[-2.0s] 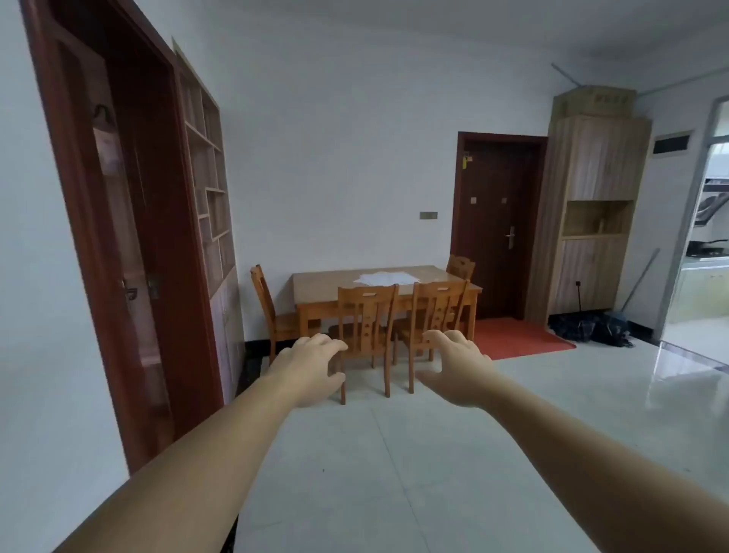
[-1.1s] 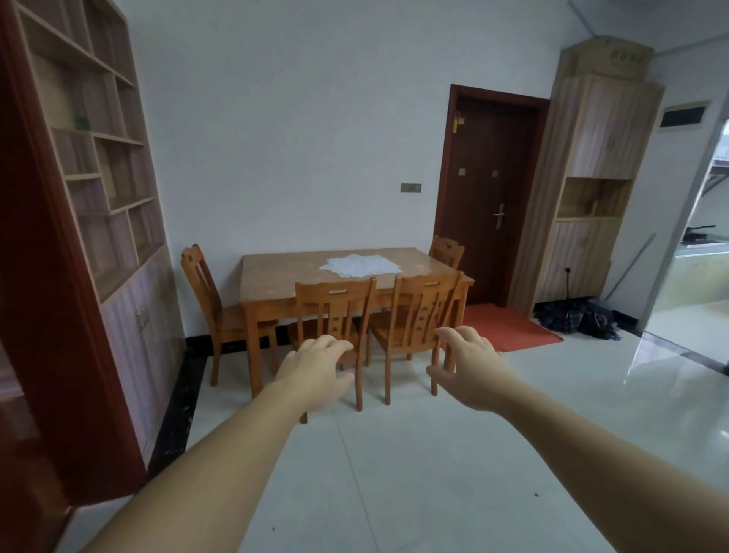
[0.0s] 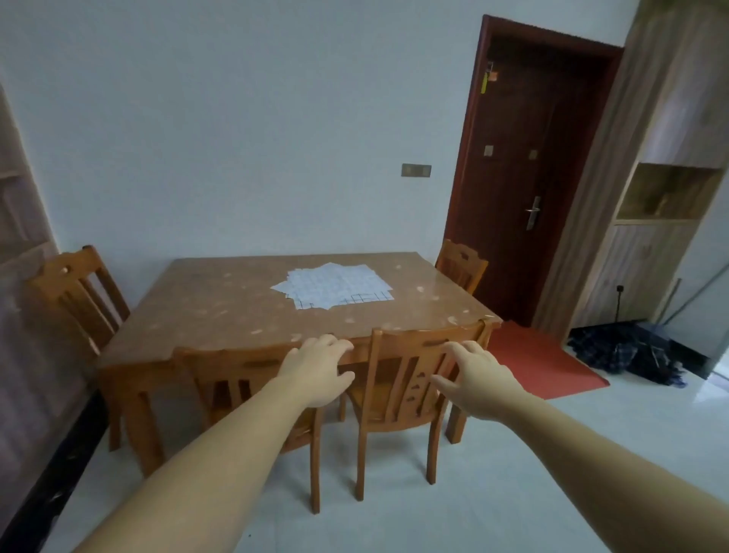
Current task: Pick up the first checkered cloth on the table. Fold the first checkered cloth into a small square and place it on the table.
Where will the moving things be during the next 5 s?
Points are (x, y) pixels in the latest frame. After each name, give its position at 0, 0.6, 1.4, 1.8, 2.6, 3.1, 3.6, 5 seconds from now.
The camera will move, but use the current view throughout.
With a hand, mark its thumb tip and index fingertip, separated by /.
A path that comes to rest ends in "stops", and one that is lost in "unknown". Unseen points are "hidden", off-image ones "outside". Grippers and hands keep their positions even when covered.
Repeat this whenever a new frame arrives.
white checkered cloth: (337, 284) (337, 284) (337, 284) (337, 284) (341, 284) (348, 289) (388, 296) (405, 298)
left hand: (356, 367)/(354, 339) (378, 283)/(372, 272) (365, 269)/(359, 264) (348, 280)/(341, 278) (339, 289)/(327, 284) (346, 294)/(343, 293) (388, 297)/(384, 301) (406, 296)/(399, 294)
right hand: (428, 371)/(437, 345) (435, 283)/(440, 272) (400, 263)/(401, 257) (376, 276)/(377, 272) (354, 286)/(359, 280) (367, 289)/(363, 289) (409, 292)/(405, 297) (416, 286)/(424, 293)

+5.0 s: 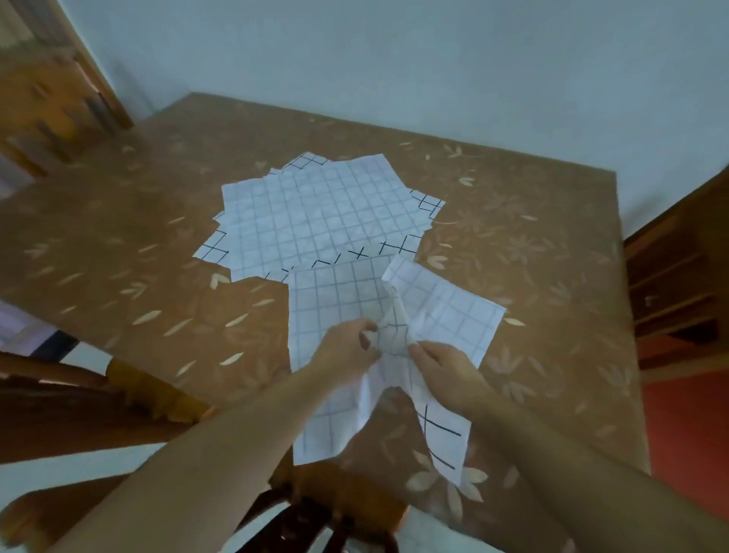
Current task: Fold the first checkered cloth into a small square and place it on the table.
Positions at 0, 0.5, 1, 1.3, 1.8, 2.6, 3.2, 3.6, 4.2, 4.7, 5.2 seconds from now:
white checkered cloth: (387, 342) (332, 328) (294, 291) (270, 302) (202, 231) outside outside outside outside (122, 256) (99, 276)
left hand: (378, 348)/(377, 325) (326, 264)/(336, 273) (227, 197)/(219, 223) (279, 264)/(289, 273) (190, 142)/(205, 146) outside outside outside outside (50, 148)/(134, 184) (49, 141)/(64, 150)
right hand: (411, 340)/(421, 374) (390, 297)/(359, 256) (401, 267)/(401, 273) (388, 268)/(363, 305) (303, 218)/(305, 233) (55, 330)/(97, 317) (74, 262)/(68, 296) (65, 152)/(53, 195) (63, 116)/(47, 147) (215, 134)/(250, 170) (231, 216)/(327, 171)

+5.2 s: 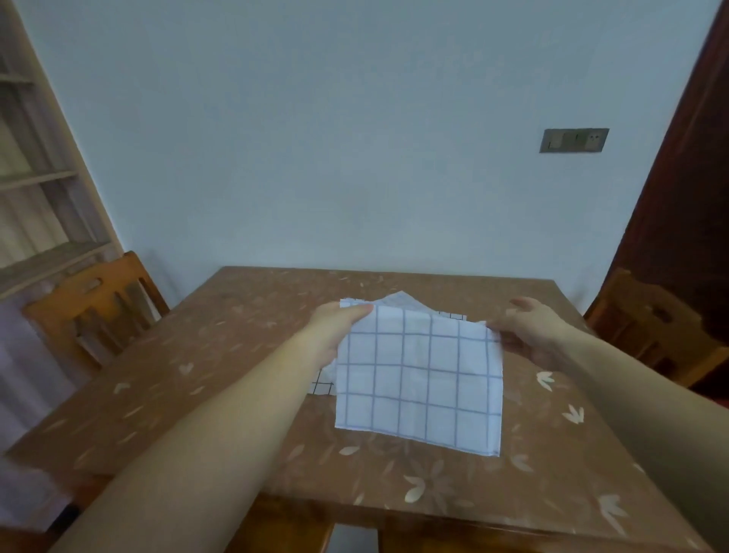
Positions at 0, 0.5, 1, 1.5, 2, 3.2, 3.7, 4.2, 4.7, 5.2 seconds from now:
white checkered cloth: (419, 379) (419, 331) (420, 327) (425, 341) (415, 383) (456, 321) (435, 320) (420, 311) (426, 313) (417, 290)
left hand: (375, 311)/(375, 315) (363, 284)/(348, 257) (359, 277)/(361, 276) (344, 313)/(343, 314) (435, 290)/(436, 296) (379, 286)/(343, 323) (409, 265)/(408, 281) (389, 257)/(394, 275) (388, 254)/(373, 286) (372, 246)/(364, 262)
right hand: (487, 331)/(507, 303) (510, 290)/(493, 268) (514, 287)/(502, 290) (492, 274)/(483, 281) (443, 283)/(441, 287) (480, 195)/(476, 204) (445, 245)/(470, 264) (456, 225)/(490, 265) (485, 211)/(483, 242) (446, 288)/(442, 279)

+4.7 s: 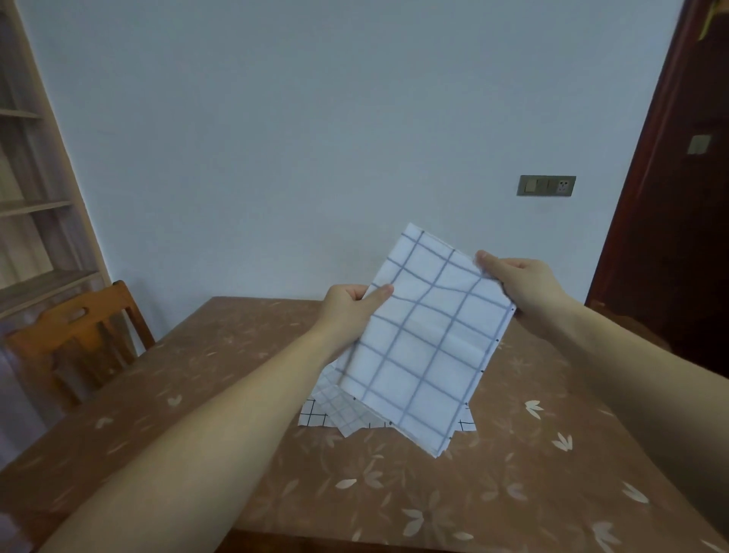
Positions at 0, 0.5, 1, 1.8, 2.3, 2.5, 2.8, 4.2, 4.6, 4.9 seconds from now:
white checkered cloth: (427, 339) (418, 317) (437, 341) (430, 351) (433, 385) (424, 365) (417, 371) (405, 350) (415, 366) (415, 379)
left hand: (393, 284)/(378, 313) (377, 277)/(368, 291) (381, 302)/(380, 290) (391, 303)/(396, 301) (414, 322)/(420, 299) (409, 334)/(408, 325) (410, 324)/(407, 329) (396, 278)/(403, 293) (417, 303)/(416, 313) (435, 299)/(427, 312)
right hand: (478, 247)/(476, 274) (445, 316)/(440, 308) (463, 301)/(468, 287) (486, 339)/(492, 346) (422, 320)/(428, 331) (431, 316)/(426, 324) (438, 307)/(434, 314) (447, 293)/(444, 299) (435, 303)/(434, 310) (422, 314)/(445, 333)

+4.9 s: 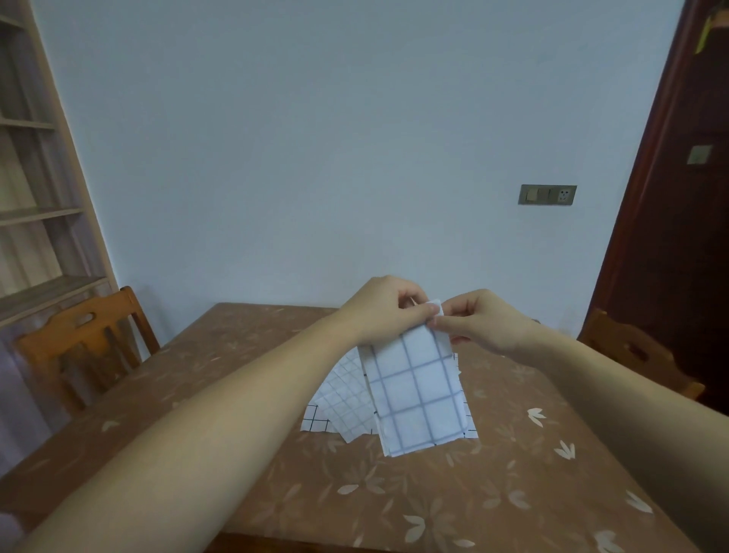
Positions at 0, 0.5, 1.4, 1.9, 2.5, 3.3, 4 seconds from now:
white checkered cloth: (416, 382) (419, 361) (416, 310) (427, 310) (430, 330) (423, 328) (438, 342)
left hand: (435, 304)/(427, 316) (423, 268)/(419, 284) (377, 237)/(392, 263) (415, 313)/(417, 309) (403, 313)/(419, 307) (406, 298)/(412, 307) (425, 286)/(421, 309)
right hand: (422, 318)/(445, 337) (433, 320)/(438, 341) (440, 314)/(441, 321) (450, 315)/(446, 325) (468, 318)/(456, 310) (476, 313)/(449, 328) (431, 300)/(464, 325)

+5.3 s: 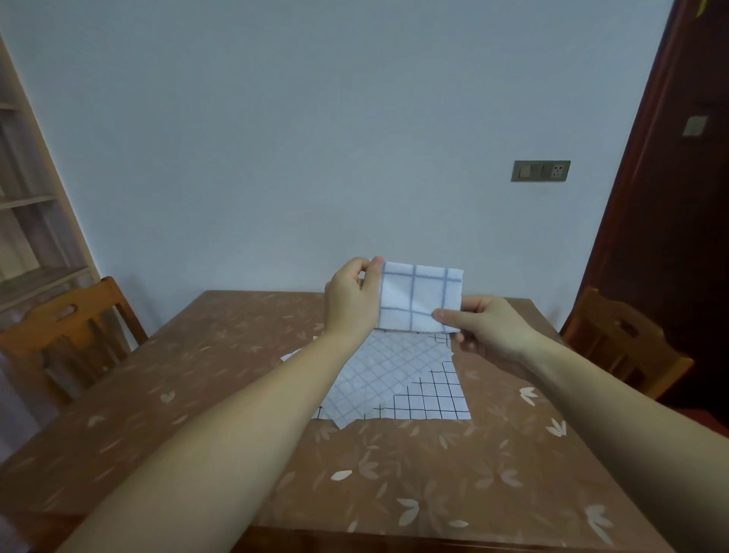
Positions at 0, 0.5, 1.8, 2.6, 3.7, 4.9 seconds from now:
white checkered cloth: (419, 299) (468, 352) outside (689, 329) (565, 338) (565, 335)
left hand: (376, 256)/(374, 284) (458, 336)/(457, 349) outside (673, 332)/(688, 345) (586, 353)/(574, 353) (574, 343)/(552, 348)
right hand: (434, 316)/(435, 319) (482, 329)/(473, 339) outside (694, 331)/(691, 336) (570, 335)/(562, 340) (555, 322)/(550, 322)

